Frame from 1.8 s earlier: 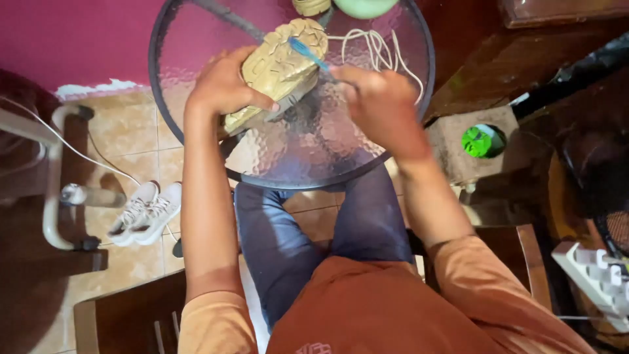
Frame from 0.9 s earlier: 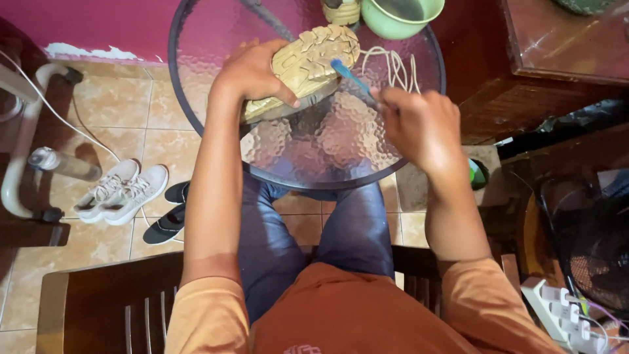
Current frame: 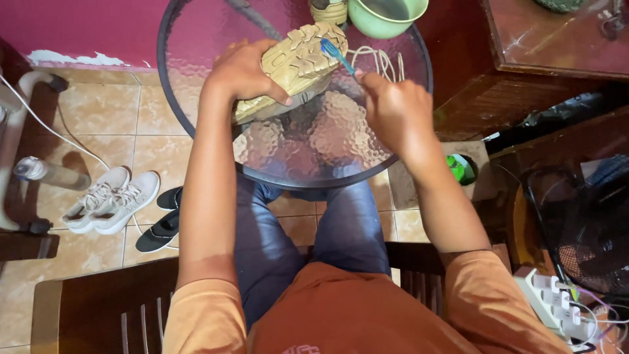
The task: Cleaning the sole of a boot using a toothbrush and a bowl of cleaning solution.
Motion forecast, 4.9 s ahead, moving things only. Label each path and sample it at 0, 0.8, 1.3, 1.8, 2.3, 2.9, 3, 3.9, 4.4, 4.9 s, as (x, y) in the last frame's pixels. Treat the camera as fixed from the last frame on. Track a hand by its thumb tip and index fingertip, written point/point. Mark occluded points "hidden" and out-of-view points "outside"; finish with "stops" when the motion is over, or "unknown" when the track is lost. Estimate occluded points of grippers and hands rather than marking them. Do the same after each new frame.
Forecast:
blue toothbrush: (346, 63) (316, 67) (326, 80) (322, 89) (319, 74) (333, 79) (333, 84) (346, 91) (345, 78) (345, 82)
left hand: (285, 105)/(278, 42) (285, 105)/(276, 41) (285, 104)/(274, 42) (287, 107)/(278, 44) (287, 110)/(279, 45) (287, 103)/(279, 45) (287, 103)/(281, 48) (303, 103)/(290, 52) stops
right hand: (374, 91)/(359, 82) (341, 96)/(332, 85) (349, 113)/(339, 95) (347, 111)/(338, 102) (352, 92)/(338, 81) (349, 117)/(342, 96) (351, 125)/(344, 104) (347, 118)/(346, 108) (342, 100)/(342, 91) (339, 104)/(343, 94)

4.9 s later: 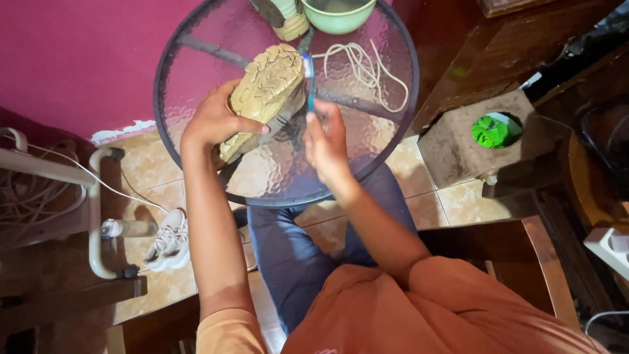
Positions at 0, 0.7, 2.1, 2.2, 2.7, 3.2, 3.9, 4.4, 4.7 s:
blue toothbrush: (312, 92) (317, 74) (310, 71) (312, 80) (313, 75) (316, 76) (310, 85) (315, 95) (329, 81)
right hand: (312, 115)/(314, 104) (325, 104)/(321, 86) (338, 90)/(334, 90) (343, 98)/(345, 102) (353, 102)/(335, 88) (344, 98)/(334, 87) (332, 115)/(321, 102) (340, 113)/(327, 104) (355, 92)/(343, 84)

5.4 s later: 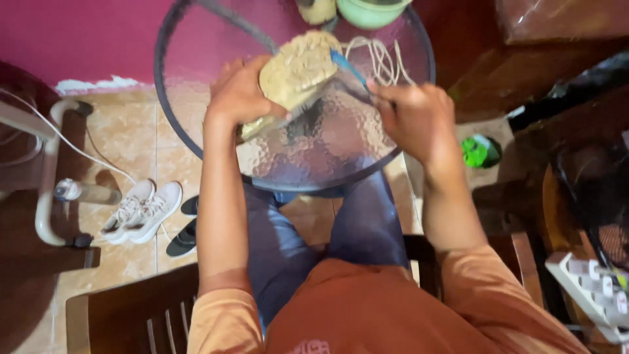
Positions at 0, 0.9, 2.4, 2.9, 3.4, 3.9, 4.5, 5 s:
boot with tan sole: (291, 81) (286, 80) (290, 80) (288, 80) (289, 79) (291, 84) (288, 92) (289, 97)
blue toothbrush: (358, 75) (348, 81) (342, 90) (338, 75) (334, 101) (351, 76) (367, 72) (349, 59)
left hand: (284, 119)/(276, 57) (289, 113)/(273, 57) (290, 110)/(275, 59) (292, 114)/(278, 60) (294, 110)/(276, 57) (291, 119)/(277, 61) (295, 128)/(282, 66) (298, 131)/(283, 69)
right hand: (381, 97)/(368, 85) (353, 117)/(352, 103) (337, 120)/(339, 108) (337, 96)/(340, 86) (331, 129)/(334, 118) (355, 103)/(355, 92) (382, 91)/(374, 75) (367, 76)/(354, 59)

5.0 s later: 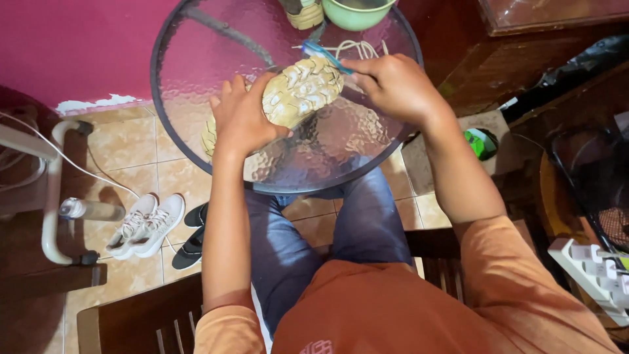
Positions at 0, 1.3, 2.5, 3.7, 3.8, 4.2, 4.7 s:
blue toothbrush: (336, 63) (328, 88) (311, 79) (325, 80) (328, 79) (328, 61) (346, 52)
right hand: (354, 78)/(341, 63) (354, 115)/(345, 105) (337, 99)/(321, 91) (354, 83)/(338, 77) (350, 80)/(337, 73) (354, 53)/(342, 47) (364, 50)/(358, 44)

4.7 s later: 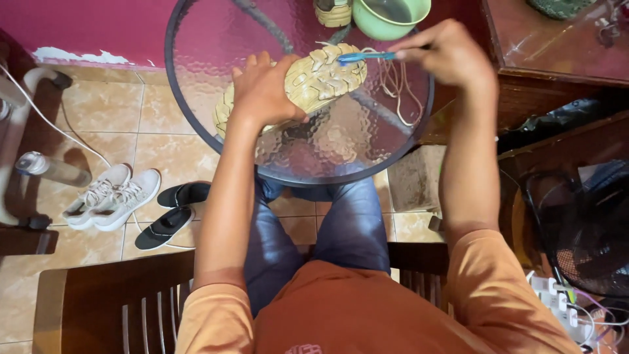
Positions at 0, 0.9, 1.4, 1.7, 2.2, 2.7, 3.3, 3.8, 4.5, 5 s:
blue toothbrush: (378, 55) (392, 75) (372, 82) (380, 71) (372, 62) (385, 72) (375, 70) (361, 61) (362, 68) (359, 73)
right hand: (396, 56)/(392, 50) (407, 87)/(404, 74) (382, 110)/(382, 95) (386, 98)/(387, 81) (382, 81)/(381, 65) (398, 92)/(394, 79) (386, 90)/(384, 75) (377, 86)/(374, 69) (378, 95)/(373, 77) (374, 102)/(368, 87)

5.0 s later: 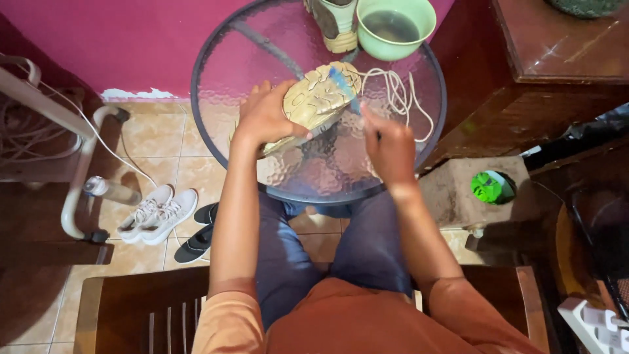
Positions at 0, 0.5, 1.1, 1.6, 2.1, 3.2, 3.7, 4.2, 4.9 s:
blue toothbrush: (351, 96) (356, 121) (342, 108) (345, 120) (342, 110) (347, 117) (340, 107) (328, 99) (339, 88)
right hand: (367, 122)/(361, 108) (367, 145)/(364, 130) (353, 137)/(349, 121) (357, 144)/(355, 133) (356, 129)/(353, 116) (362, 140)/(359, 128) (358, 127)/(353, 115) (347, 107)/(340, 103) (358, 95)/(348, 90)

